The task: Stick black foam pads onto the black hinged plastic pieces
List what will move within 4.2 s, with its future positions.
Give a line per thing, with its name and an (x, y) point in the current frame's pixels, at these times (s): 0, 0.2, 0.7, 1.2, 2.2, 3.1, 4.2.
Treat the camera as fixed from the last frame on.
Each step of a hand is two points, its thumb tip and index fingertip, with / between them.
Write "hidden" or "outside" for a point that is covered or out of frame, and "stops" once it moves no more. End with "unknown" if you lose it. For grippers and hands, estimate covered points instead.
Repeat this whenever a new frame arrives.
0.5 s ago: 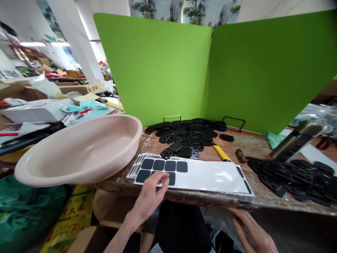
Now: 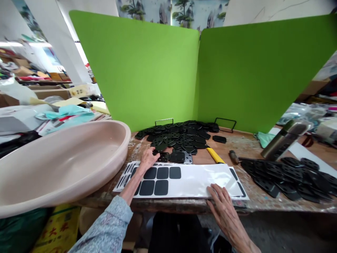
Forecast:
black hinged plastic piece: (177, 157) (177, 157) (177, 157) (180, 154) (196, 173) (188, 201) (194, 212)
left hand: (160, 153)/(156, 149) (160, 154)/(157, 149) (169, 154)/(170, 151) (183, 157)/(180, 149) (195, 184)/(197, 163) (188, 195)/(189, 184) (180, 210)/(186, 213)
right hand: (212, 202)/(208, 189) (211, 201)/(207, 188) (210, 202)/(207, 188) (212, 202)/(207, 186) (213, 195)/(214, 179) (200, 217)/(192, 198) (213, 211)/(207, 209)

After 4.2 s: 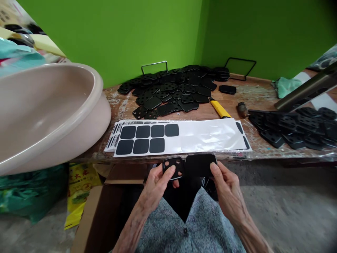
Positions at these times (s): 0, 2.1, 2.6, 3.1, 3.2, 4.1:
black hinged plastic piece: hidden hidden hidden (185, 101) (191, 131) (188, 166)
left hand: (175, 167)/(181, 168) (154, 103)/(150, 100) (165, 93)/(161, 88) (189, 112)/(180, 97) (195, 145)/(189, 123) (178, 166)/(187, 159)

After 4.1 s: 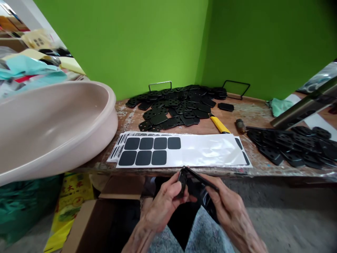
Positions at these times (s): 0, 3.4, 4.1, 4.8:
black hinged plastic piece: (191, 179) (158, 125) stops
black hinged plastic piece: hidden (190, 137) (184, 189) (193, 198)
left hand: (181, 179)/(189, 172) (190, 144)/(188, 129) (181, 186)/(186, 175) (176, 198)/(184, 211)

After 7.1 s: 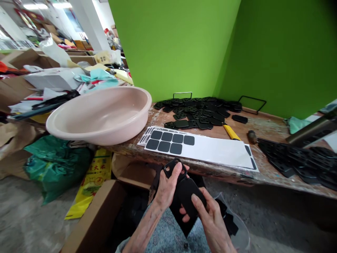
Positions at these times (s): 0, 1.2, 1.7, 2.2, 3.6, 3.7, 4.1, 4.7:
black hinged plastic piece: (184, 187) (176, 178) (180, 167) (181, 169) (174, 170) (173, 170) (171, 171) (174, 170)
left hand: (181, 164)/(187, 167) (165, 149)/(177, 153) (162, 144)/(170, 144) (169, 149)/(173, 155) (166, 149)/(170, 153) (166, 150)/(170, 153) (164, 151)/(168, 155) (165, 150)/(169, 152)
right hand: (194, 195)/(188, 196) (186, 184)/(180, 185) (182, 179)/(177, 177) (185, 176)/(176, 182) (183, 175)/(177, 180) (182, 174)/(178, 179) stops

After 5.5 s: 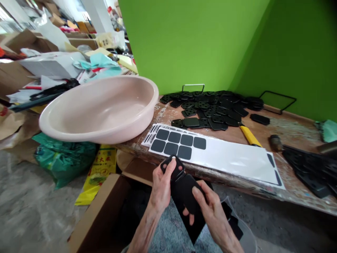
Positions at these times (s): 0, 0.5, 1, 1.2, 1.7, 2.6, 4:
black hinged plastic piece: (182, 183) (210, 152) (219, 131) (215, 132) (219, 132) stops
black hinged plastic piece: hidden hidden hidden hidden (200, 108) (203, 175) (217, 186)
left hand: (175, 161)/(178, 164) (183, 135)/(182, 132) (189, 119)/(187, 115) (190, 113)/(187, 108) (200, 103)/(202, 111) (202, 175)/(206, 158) (214, 180)/(209, 169)
right hand: (194, 188)/(189, 193) (222, 154)/(214, 156) (227, 129)/(224, 127) (225, 130)/(225, 126) (222, 129)/(225, 119) (209, 197)/(206, 180) (228, 193)/(222, 180)

